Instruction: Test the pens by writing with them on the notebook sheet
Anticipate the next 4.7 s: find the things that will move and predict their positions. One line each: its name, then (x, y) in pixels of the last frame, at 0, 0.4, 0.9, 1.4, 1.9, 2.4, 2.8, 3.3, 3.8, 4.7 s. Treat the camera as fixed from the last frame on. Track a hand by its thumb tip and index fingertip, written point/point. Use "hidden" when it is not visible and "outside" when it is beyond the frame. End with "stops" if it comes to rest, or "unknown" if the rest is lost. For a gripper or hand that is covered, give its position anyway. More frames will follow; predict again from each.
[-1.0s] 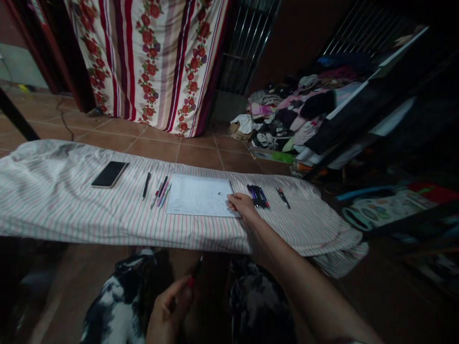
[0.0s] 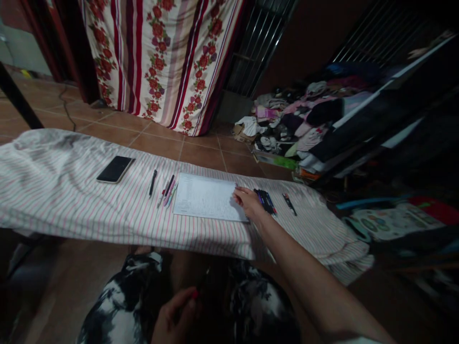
red and black pen: (196, 293) (198, 319) outside outside outside outside outside outside outside outside
small silver pen tip: (234, 194) (240, 230) outside outside outside outside outside outside outside hidden
left hand: (195, 302)/(197, 293) (204, 343)/(200, 316) outside outside outside outside outside outside outside outside
right hand: (234, 193)/(234, 192) (244, 233)/(244, 228) outside outside outside outside outside outside outside outside

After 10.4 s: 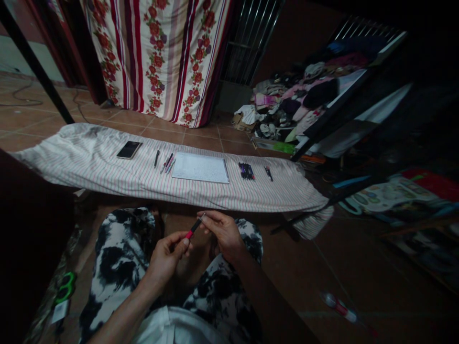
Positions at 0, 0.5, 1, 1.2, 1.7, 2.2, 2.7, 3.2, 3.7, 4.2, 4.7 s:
red and black pen: (189, 234) (190, 235) (190, 234) (190, 234) (189, 231) (190, 231) (189, 224) (195, 226) (207, 202) (216, 160) (201, 150)
left hand: (193, 240)/(194, 237) (193, 241)/(194, 237) (193, 239)/(194, 236) (193, 239)/(194, 236) (192, 238)/(192, 232) (194, 237)/(196, 234) (194, 228)/(196, 228) (196, 215)/(204, 227) (190, 205)/(198, 209) (196, 180)/(200, 180) (189, 174)/(191, 174)
right hand: (202, 217)/(198, 214) (201, 218)/(201, 217) (202, 217)/(198, 214) (202, 218)/(199, 215) (202, 215)/(199, 212) (201, 214)/(199, 213) (202, 218)/(200, 204) (204, 216)/(195, 207) (207, 196)/(201, 190) (207, 160)/(207, 161) (192, 151)/(193, 152)

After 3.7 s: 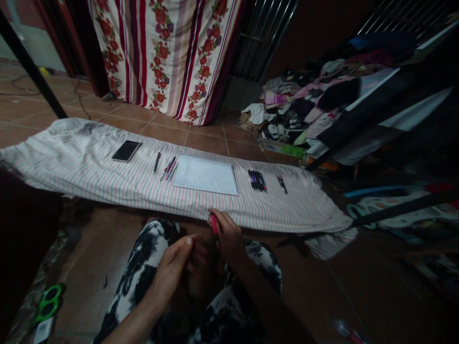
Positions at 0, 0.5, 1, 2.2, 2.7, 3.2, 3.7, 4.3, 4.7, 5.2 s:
red and black pen: (214, 227) (223, 169) (202, 152) (192, 164) (192, 164) (193, 164) (193, 165) (193, 164) (195, 163) (199, 159)
left hand: (193, 238)/(203, 238) (201, 196)/(206, 195) (192, 184)/(194, 184) (183, 183)/(185, 183) (184, 183)/(185, 184) (184, 183)/(185, 184) (184, 183)/(185, 185) (184, 183)/(185, 185) (184, 181)/(185, 184) (186, 178)/(184, 183)
right hand: (215, 220)/(207, 210) (215, 173)/(215, 172) (197, 157)/(198, 158) (184, 169)/(185, 172) (184, 169)/(185, 172) (185, 169)/(185, 172) (185, 170)/(185, 172) (185, 170)/(185, 172) (187, 167)/(188, 167) (189, 162)/(190, 160)

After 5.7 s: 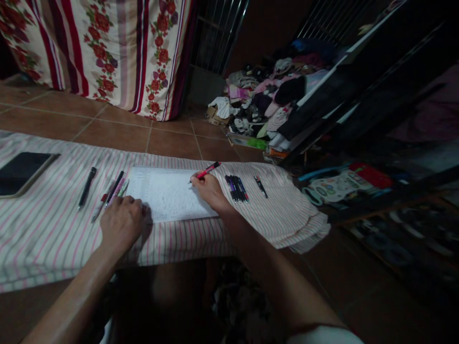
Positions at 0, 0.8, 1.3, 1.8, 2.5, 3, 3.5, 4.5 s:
red and black pen: (204, 173) (250, 181) (246, 188) stops
left hand: (144, 208)/(140, 213) (178, 206)/(175, 204) (180, 206)/(177, 205) (177, 205)/(176, 208) (145, 203)/(146, 206) (96, 206)/(103, 206) (84, 213)/(95, 211) (89, 209)/(92, 213)
right hand: (193, 179)/(191, 183) (249, 190)/(250, 190) (249, 195)/(247, 196) (250, 195)/(247, 194) (178, 186)/(176, 183) (164, 197)/(161, 191) stops

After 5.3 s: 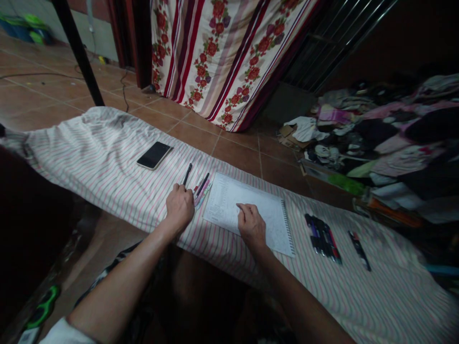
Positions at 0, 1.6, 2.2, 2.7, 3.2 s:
left hand: (190, 197)/(190, 199) (186, 198)/(186, 201) (179, 191)/(180, 192) (178, 188)/(178, 184) (184, 192)/(183, 187)

